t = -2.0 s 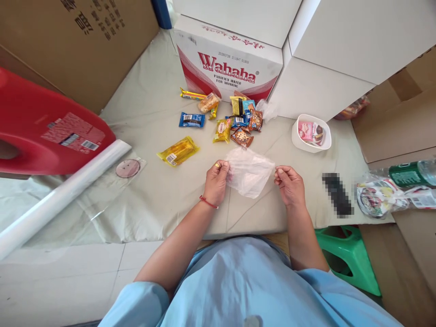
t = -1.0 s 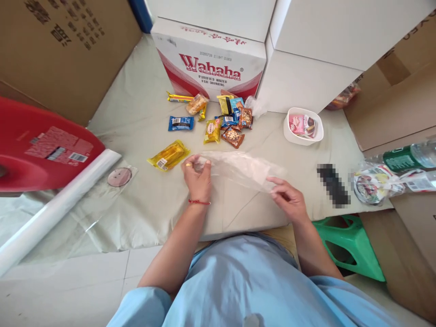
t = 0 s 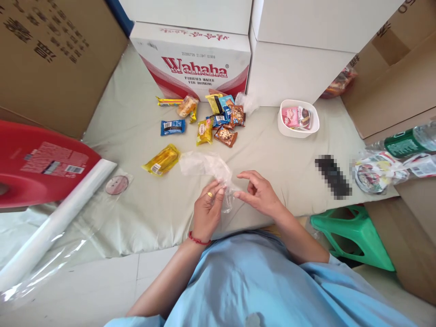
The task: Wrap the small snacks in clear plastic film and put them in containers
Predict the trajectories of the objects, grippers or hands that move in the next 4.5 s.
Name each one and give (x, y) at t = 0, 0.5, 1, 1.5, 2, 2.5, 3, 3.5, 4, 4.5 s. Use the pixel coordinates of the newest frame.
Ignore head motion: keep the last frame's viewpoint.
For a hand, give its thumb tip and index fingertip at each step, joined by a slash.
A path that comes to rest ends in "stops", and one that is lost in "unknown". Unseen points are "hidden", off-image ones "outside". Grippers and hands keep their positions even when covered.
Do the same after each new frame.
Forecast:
clear plastic film sheet: (210, 173) (207, 169) (214, 170) (232, 179) (236, 179) (220, 186) (226, 185) (228, 186) (229, 186) (235, 186)
left hand: (222, 190)/(227, 188) (210, 187)/(209, 191) (212, 190)/(212, 191) (204, 187)/(198, 184) (223, 187)/(217, 183) (188, 192)/(179, 186) (197, 169)/(200, 176) (211, 180)/(212, 171) (216, 183)/(212, 164) (210, 180)/(211, 165)
right hand: (235, 191)/(236, 180) (251, 175)/(253, 179) (222, 179)/(222, 178) (256, 185)/(257, 175) (232, 176)/(228, 175) (243, 175)/(242, 178) (252, 179)/(249, 182) (255, 176)/(253, 178) (254, 183)/(248, 174) (232, 132)/(231, 135)

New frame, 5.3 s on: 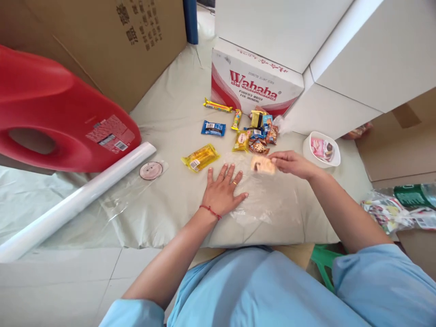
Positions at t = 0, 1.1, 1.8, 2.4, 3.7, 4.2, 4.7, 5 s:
pale orange snack packet: (263, 164) (259, 185) (262, 188) (263, 180) (261, 187) stops
long thin yellow snack bar: (218, 105) (218, 105) (218, 105) (218, 105) (259, 149) (260, 181) (254, 183) (255, 182)
left hand: (246, 193)/(243, 172) (246, 191)/(238, 168) (242, 185)/(238, 168) (243, 186)/(239, 168) (239, 183)/(238, 169) stops
right hand: (268, 157)/(262, 160) (267, 193)/(261, 173) (272, 172)/(273, 181) (263, 190)/(259, 174) (264, 158)/(259, 151) (264, 188)/(261, 178) (259, 191)/(255, 180) (258, 189)/(256, 178)

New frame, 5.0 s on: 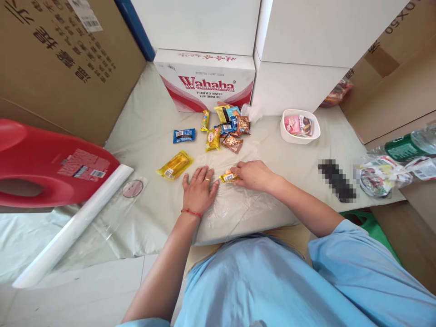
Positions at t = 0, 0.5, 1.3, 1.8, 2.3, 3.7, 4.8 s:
clear plastic film sheet: (234, 194) (234, 194) (234, 194) (234, 194) (234, 185) (237, 168) (241, 175)
left hand: (217, 182)/(214, 170) (216, 181)/(214, 170) (202, 192)/(206, 175) (206, 215)/(211, 213) (206, 193)/(207, 195) (232, 182)/(233, 184) (235, 169)/(236, 171)
right hand: (235, 182)/(233, 172) (234, 183)/(232, 172) (261, 180)/(254, 176) (271, 200)/(268, 203) (255, 212)/(255, 195) (252, 152)/(248, 153) (247, 160)/(245, 161)

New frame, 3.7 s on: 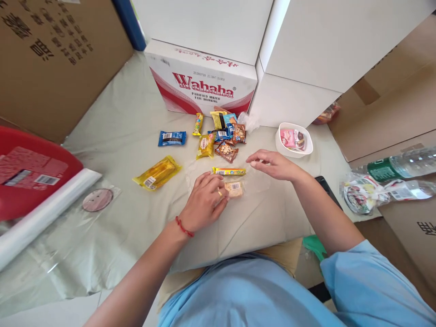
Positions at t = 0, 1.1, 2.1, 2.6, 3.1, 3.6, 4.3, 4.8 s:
long thin yellow snack bar: (229, 171) (229, 171) (229, 171) (229, 171) (229, 171) (229, 171) (225, 182) (223, 191)
left hand: (226, 197)/(227, 199) (229, 183)/(230, 184) (210, 181)/(209, 175) (230, 195)/(238, 183) (229, 195)/(236, 189) (230, 194)/(235, 186) (222, 197)/(228, 195) (216, 181)/(216, 172)
right hand: (249, 166)/(244, 165) (243, 173)/(240, 173) (235, 183)/(240, 185) (263, 169)/(260, 167) (223, 165)/(232, 164) (223, 164)/(228, 162) (234, 197)/(227, 202) (231, 199)/(222, 203)

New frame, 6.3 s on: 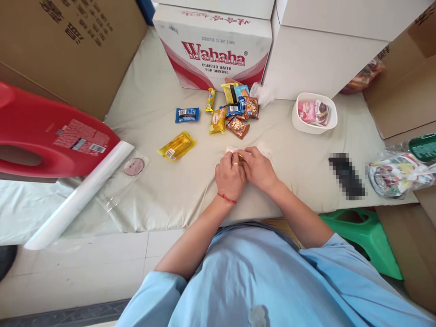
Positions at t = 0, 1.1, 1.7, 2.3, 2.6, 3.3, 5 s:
clear plastic film sheet: (244, 156) (251, 164) (239, 150) (236, 148) (244, 143) (317, 116) hidden
pale orange snack packet: hidden (235, 153) (236, 149) (234, 146) (244, 142) (318, 117) hidden
long thin yellow snack bar: (241, 158) (249, 159) (246, 152) (244, 146) (242, 142) hidden hidden
crumpled clear plastic film: (264, 95) (264, 95) (264, 95) (264, 95) (264, 95) (264, 95) (285, 105)
left hand: (239, 163)/(238, 152) (241, 171)/(241, 153) (242, 172)/(247, 155) (238, 176)/(236, 155) (233, 167)/(224, 152) (237, 164)/(237, 159) (236, 162)/(239, 160)
right hand: (242, 159)/(236, 151) (269, 168)/(268, 170) (243, 148)/(243, 149) (242, 158)/(240, 156) (253, 148)/(250, 144) (314, 109)/(320, 107) (286, 93)/(291, 97)

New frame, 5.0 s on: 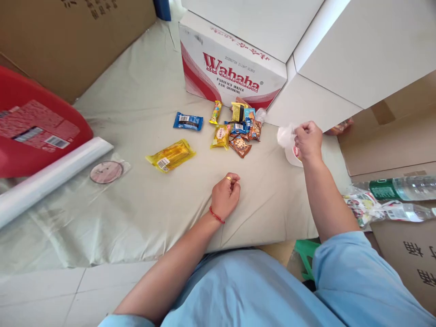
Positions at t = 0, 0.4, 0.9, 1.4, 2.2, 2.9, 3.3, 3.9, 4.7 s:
crumpled clear plastic film: (289, 138) (286, 170) (241, 161) (237, 159) (243, 164) (240, 166) (248, 168) (257, 186) (262, 174)
small wad of plastic film: (283, 136) (270, 162) (268, 168) (268, 128) (275, 129) stops
left hand: (237, 183)/(240, 181) (257, 185)/(247, 171) (244, 161)/(233, 157) (238, 157)/(233, 157) (232, 153)/(224, 158) (228, 151)/(230, 157) (227, 150)/(225, 154) (242, 180)/(251, 180) (256, 174)/(248, 174)
right hand: (291, 128)/(294, 132) (291, 161)/(291, 168) (264, 170)/(269, 160) (269, 127)/(272, 122) (260, 169)/(265, 159) (246, 177)/(244, 178) (269, 163)/(268, 168) (272, 161)/(270, 165) (281, 167)/(278, 167)

